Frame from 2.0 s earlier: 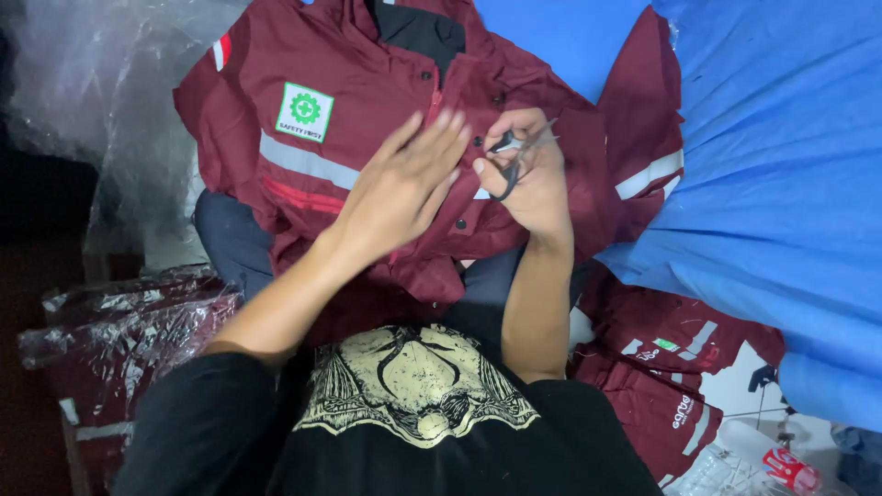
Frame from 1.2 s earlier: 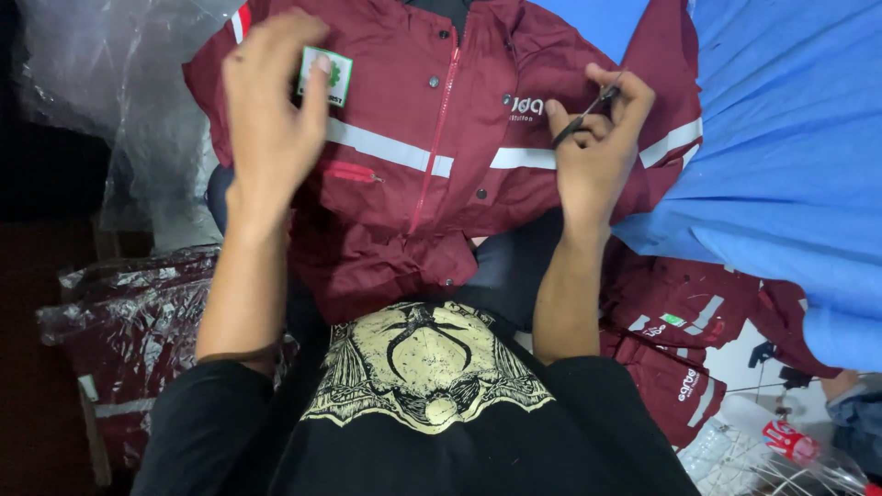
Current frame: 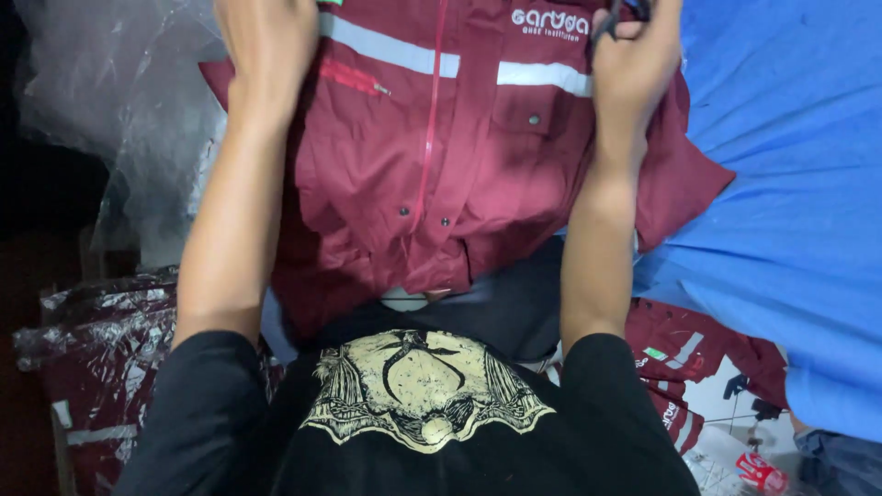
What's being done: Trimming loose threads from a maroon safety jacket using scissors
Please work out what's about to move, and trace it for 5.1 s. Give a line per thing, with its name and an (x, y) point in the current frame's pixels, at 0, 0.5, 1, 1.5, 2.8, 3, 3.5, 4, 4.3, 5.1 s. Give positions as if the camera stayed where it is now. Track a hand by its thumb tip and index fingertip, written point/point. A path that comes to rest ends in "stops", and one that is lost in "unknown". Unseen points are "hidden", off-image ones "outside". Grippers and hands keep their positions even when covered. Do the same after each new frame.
black-handled scissors: (616, 14) (481, 86) (521, 102) (540, 90) (550, 81) (553, 79) (565, 82) (562, 80) (564, 80) (521, 128)
maroon safety jacket: (448, 83) (443, 88) (455, 89) (464, 96) (467, 101) (469, 99) (468, 95) (466, 94) (467, 94) (462, 105)
left hand: outside/(303, 14) (421, 95)/(430, 100) (465, 97)/(427, 83) (469, 93)/(458, 100) (455, 94)/(449, 111) (453, 182)/(431, 183) (491, 120)/(457, 123) (439, 264)/(424, 263) (466, 123)/(442, 125) (461, 131)/(446, 141)
right hand: (605, 22)/outside (455, 104)/(477, 74) (485, 103)/(508, 81) (495, 91)/(527, 65) (495, 94)/(531, 69) (496, 92)/(534, 67) (506, 89)/(535, 69) (505, 88)/(537, 67) (506, 88)/(538, 65) (480, 129)/(520, 101)

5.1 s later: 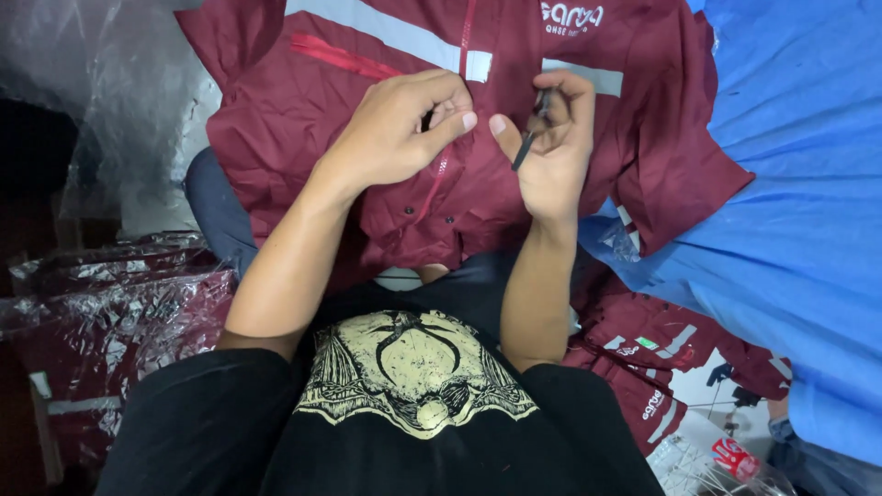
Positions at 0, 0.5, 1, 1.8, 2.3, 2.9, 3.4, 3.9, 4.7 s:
black-handled scissors: (537, 117) (550, 110) (548, 116) (542, 108) (562, 105) (562, 110) (567, 105) (562, 112) (564, 101)
left hand: (471, 116)/(454, 126) (450, 239)/(434, 250) (494, 69)/(457, 85) (497, 74)/(468, 90) (452, 117)/(457, 125) (478, 106)/(466, 139) (479, 68)/(477, 73) (471, 85)/(499, 67) (489, 157)/(460, 142)
right hand: (492, 115)/(539, 86) (499, 117)/(543, 79) (498, 123)/(539, 79) (499, 111)/(539, 77) (507, 117)/(547, 77) stops

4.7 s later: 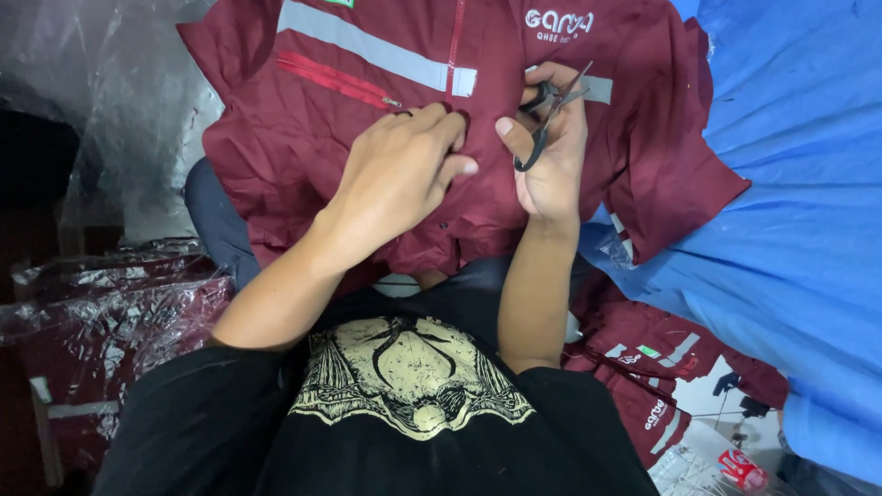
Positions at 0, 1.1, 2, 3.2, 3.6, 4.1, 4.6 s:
black-handled scissors: (551, 107) (550, 106) (574, 204) (440, 214) stops
left hand: (477, 164)/(449, 149) (470, 170)/(444, 158) (427, 166)/(417, 171) stops
right hand: (494, 123)/(533, 82) (492, 120)/(533, 81) (526, 200)/(547, 178) (414, 221)/(412, 227) (413, 223)/(414, 229) (412, 217)/(418, 226) (413, 219)/(425, 232)

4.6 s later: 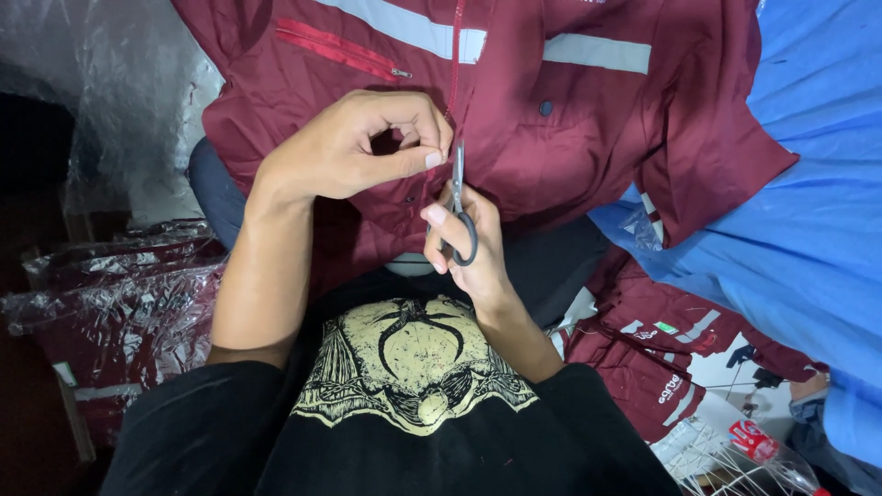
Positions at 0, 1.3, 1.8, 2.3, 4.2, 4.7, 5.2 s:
black-handled scissors: (458, 203) (458, 191) (455, 187) (471, 226) (547, 143) (539, 140) (462, 250)
maroon safety jacket: (470, 74) (466, 77) (467, 79) (468, 84) (470, 123) (470, 111) (470, 111)
left hand: (444, 159)/(431, 163) (427, 170)/(420, 168) (417, 172)/(409, 176) (385, 155)/(359, 166) (191, 67)/(155, 85) (200, 99)/(173, 92) (467, 263)/(479, 230)
right hand: (427, 210)/(439, 222) (438, 190)/(425, 210) (432, 184)/(426, 207) (433, 228)/(451, 231) (515, 131)/(536, 157) (503, 135)/(520, 149) (438, 248)/(479, 260)

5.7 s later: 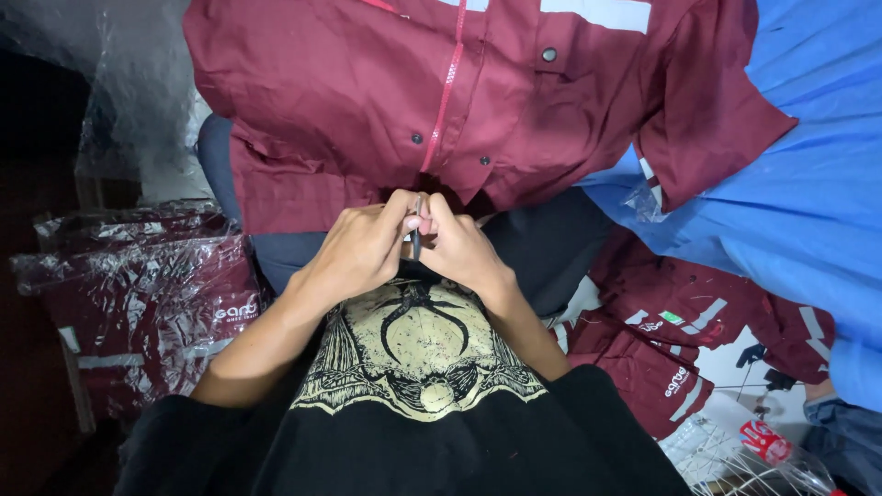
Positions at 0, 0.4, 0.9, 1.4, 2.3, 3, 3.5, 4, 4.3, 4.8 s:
black-handled scissors: (416, 231) (414, 232) (479, 206) (472, 213) (438, 200) (438, 192) (440, 200) (437, 205) (442, 201) (435, 216)
left hand: (411, 219)/(414, 219) (424, 258)/(445, 206) (424, 175)/(434, 155) (441, 130)/(435, 139) (410, 149)/(416, 170) (408, 152)/(413, 178) (390, 173)/(393, 196) (402, 205)/(398, 229) (399, 207)/(394, 232) (381, 240)/(377, 259)
right hand: (412, 242)/(433, 222) (412, 252)/(429, 242) (448, 223)/(466, 231) (447, 237)/(472, 215) (434, 222)/(413, 191) (431, 214)/(411, 187) (434, 224)/(409, 198) (435, 224)/(411, 202) (438, 221)/(416, 201) (433, 237)/(412, 217)

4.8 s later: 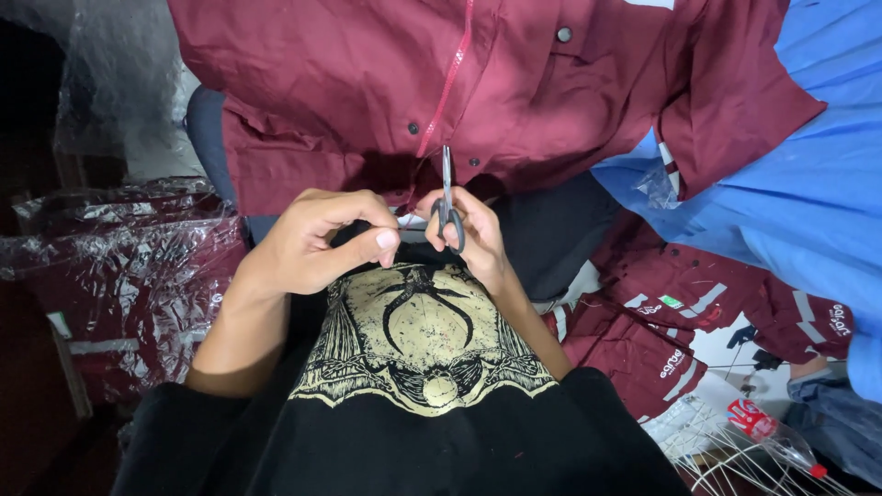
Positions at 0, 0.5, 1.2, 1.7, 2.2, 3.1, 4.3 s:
black-handled scissors: (446, 204) (462, 203) (455, 210) (445, 218) (439, 229) (522, 202) (547, 150)
maroon safety jacket: (480, 47) (480, 47) (480, 47) (471, 57) (472, 58) (473, 52) (490, 14)
left hand: (395, 232)/(390, 251) (101, 97)/(40, 95) (433, 161)/(428, 130) (427, 173)/(429, 180) (417, 186)/(421, 194) (172, 121)/(199, 155) (280, 102)/(294, 83)
right hand: (445, 226)/(421, 203) (454, 227)/(436, 208) (447, 232)/(429, 208) (439, 239)/(420, 216) (438, 253)/(415, 229) (497, 224)/(496, 196) (512, 147)/(540, 128)

